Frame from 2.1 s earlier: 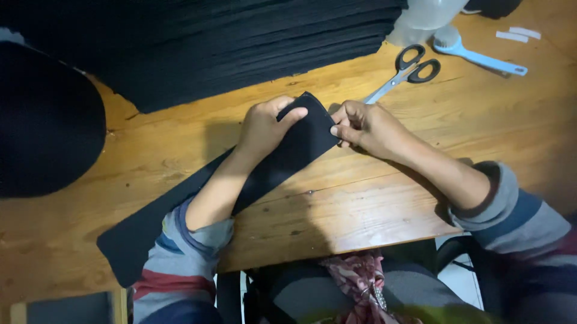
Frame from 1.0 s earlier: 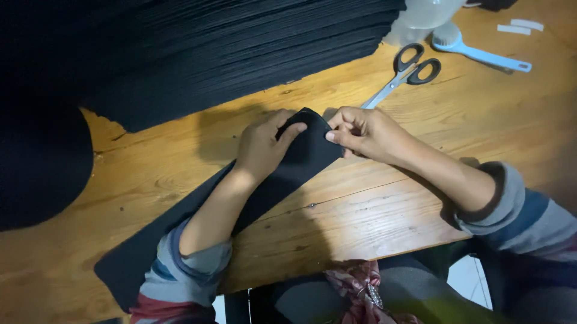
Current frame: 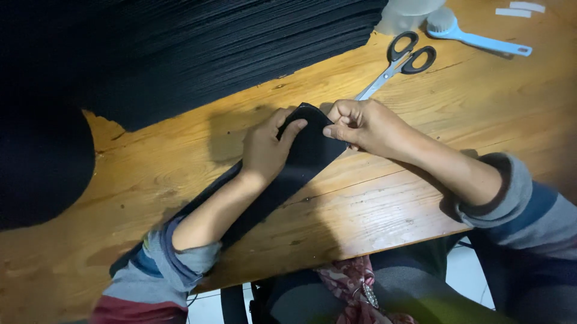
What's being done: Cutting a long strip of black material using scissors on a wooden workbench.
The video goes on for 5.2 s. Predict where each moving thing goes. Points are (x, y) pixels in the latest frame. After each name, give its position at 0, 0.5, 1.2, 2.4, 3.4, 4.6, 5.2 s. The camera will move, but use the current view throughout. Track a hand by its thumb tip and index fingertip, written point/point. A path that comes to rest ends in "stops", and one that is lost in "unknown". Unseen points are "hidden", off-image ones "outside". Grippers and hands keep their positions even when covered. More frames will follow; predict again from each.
long black strip: (257, 205) (249, 192) (249, 198) (250, 193) (253, 198) (330, 104) (326, 96)
left hand: (304, 113)/(300, 114) (301, 122)/(297, 113) (302, 122)/(298, 118) (290, 113)/(302, 112) (302, 118)/(307, 108) (189, 151)/(182, 122) (181, 136)/(168, 114)
right hand: (329, 135)/(336, 132) (324, 134)/(333, 131) (328, 127)/(328, 123) (328, 137)/(344, 142) (316, 134)/(339, 139) (459, 52)/(451, 49) (461, 45)/(456, 47)

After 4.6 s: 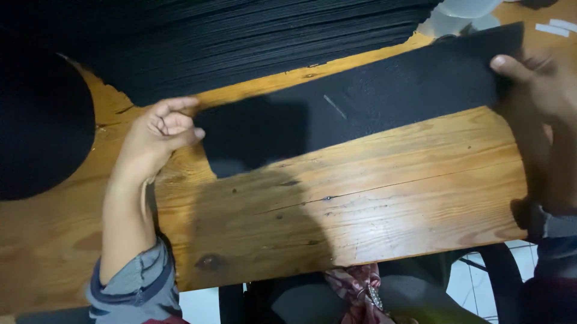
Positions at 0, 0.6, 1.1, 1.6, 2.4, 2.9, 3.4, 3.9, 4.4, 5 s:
long black strip: (361, 101) (361, 91) (359, 93) (357, 92) (357, 87) (358, 88) (360, 88) (363, 88) (365, 85) (366, 80)
left hand: (204, 135)/(199, 103) (199, 118)/(188, 91) (198, 118)/(190, 98) (195, 115)/(188, 93) (184, 105)/(165, 90) (184, 108)/(156, 91) (187, 108)/(162, 95) (204, 124)/(206, 102) (209, 128)/(205, 102) (218, 140)/(213, 103)
right hand: (495, 62)/(487, 59) (503, 55)/(495, 56) (498, 57)/(495, 61) (496, 56)/(489, 53) (503, 50)/(505, 62) (502, 50)/(504, 58) (505, 49)/(503, 56) (507, 48)/(509, 55) (509, 45)/(504, 47) (517, 43)/(511, 36)

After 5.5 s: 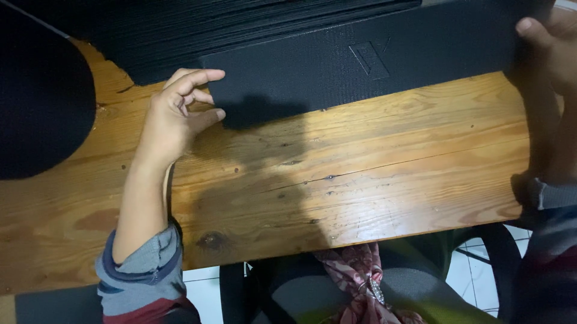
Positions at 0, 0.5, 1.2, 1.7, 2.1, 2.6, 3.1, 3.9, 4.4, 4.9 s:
long black strip: (373, 59) (339, 77) (322, 89) (280, 139) (278, 161) (285, 172) (292, 169) (281, 174) stops
left hand: (225, 115)/(221, 77) (193, 138)/(188, 99) (171, 127)/(164, 103) (135, 188)/(130, 166) (289, 138)/(280, 92) (356, 91)/(359, 92) (356, 94)/(347, 97) (346, 93)/(338, 109) (341, 103)/(326, 108) (339, 104)/(325, 98)
right hand: (521, 21)/(514, 13) (480, 39)/(471, 37) (469, 52)/(470, 67) (409, 97)/(412, 114) (372, 116)/(391, 132) (350, 123)/(371, 138) (358, 130)/(381, 143) (360, 131)/(368, 148) (363, 122)/(373, 136) (371, 129)/(377, 142)

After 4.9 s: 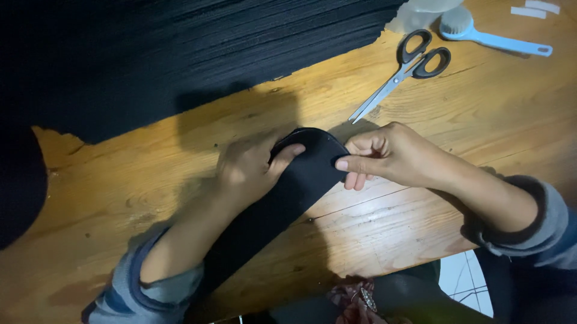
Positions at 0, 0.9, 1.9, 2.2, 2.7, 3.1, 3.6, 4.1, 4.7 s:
long black strip: (248, 229) (247, 217) (247, 216) (248, 215) (242, 214) (237, 214) stops
black-handled scissors: (402, 74) (402, 74) (399, 76) (391, 91) (371, 105) (366, 108) (366, 111) (356, 135) (356, 154)
light blue brush: (490, 40) (490, 40) (494, 39) (488, 44) (482, 50) stops
left hand: (305, 144)/(291, 136) (288, 133)/(277, 138) (284, 137)/(279, 132) (285, 136)/(276, 134) (277, 135)/(274, 114) (268, 129)/(260, 124) (266, 129)/(264, 108) (262, 128)/(259, 109) (261, 125)/(254, 126)
right hand: (342, 168)/(350, 180) (343, 160)/(344, 168) (435, 78)/(420, 52) (430, 105)/(419, 72) (398, 122)/(392, 99) (374, 148)/(384, 134) (372, 151)/(381, 136) (365, 177)/(383, 154) (366, 192)/(377, 172)

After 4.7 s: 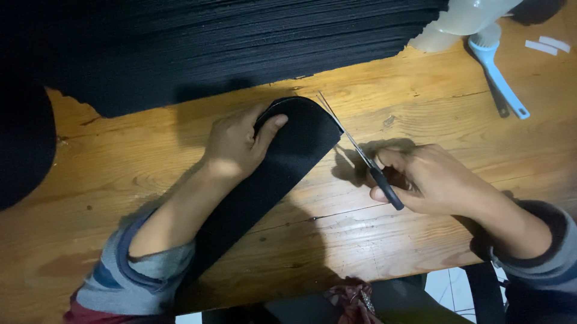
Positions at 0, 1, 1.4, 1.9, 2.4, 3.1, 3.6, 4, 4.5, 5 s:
left hand: (281, 119)/(272, 119) (296, 127)/(296, 113) (300, 131)/(290, 140) (299, 132)/(290, 133) (300, 136)/(293, 128) (297, 138)/(293, 122) (297, 138)/(294, 120) (298, 138)/(294, 121) (298, 139)/(297, 121) (298, 139)/(292, 133)
right hand: (374, 196)/(385, 179) (385, 197)/(392, 180) (387, 193)/(370, 168) (390, 196)/(365, 164) (384, 206)/(381, 184) (377, 209)/(402, 178) (383, 210)/(409, 180) (380, 211)/(402, 180) stops

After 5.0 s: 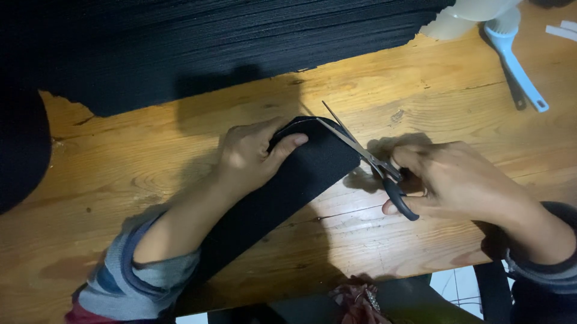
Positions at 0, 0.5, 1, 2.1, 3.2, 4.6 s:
left hand: (300, 139)/(293, 132) (299, 138)/(293, 126) (299, 137)/(295, 118) (299, 140)/(299, 118) (299, 141)/(297, 117) (300, 140)/(293, 126)
right hand: (385, 214)/(408, 180) (384, 214)/(408, 176) (384, 209)/(406, 177) (377, 206)/(409, 178) stops

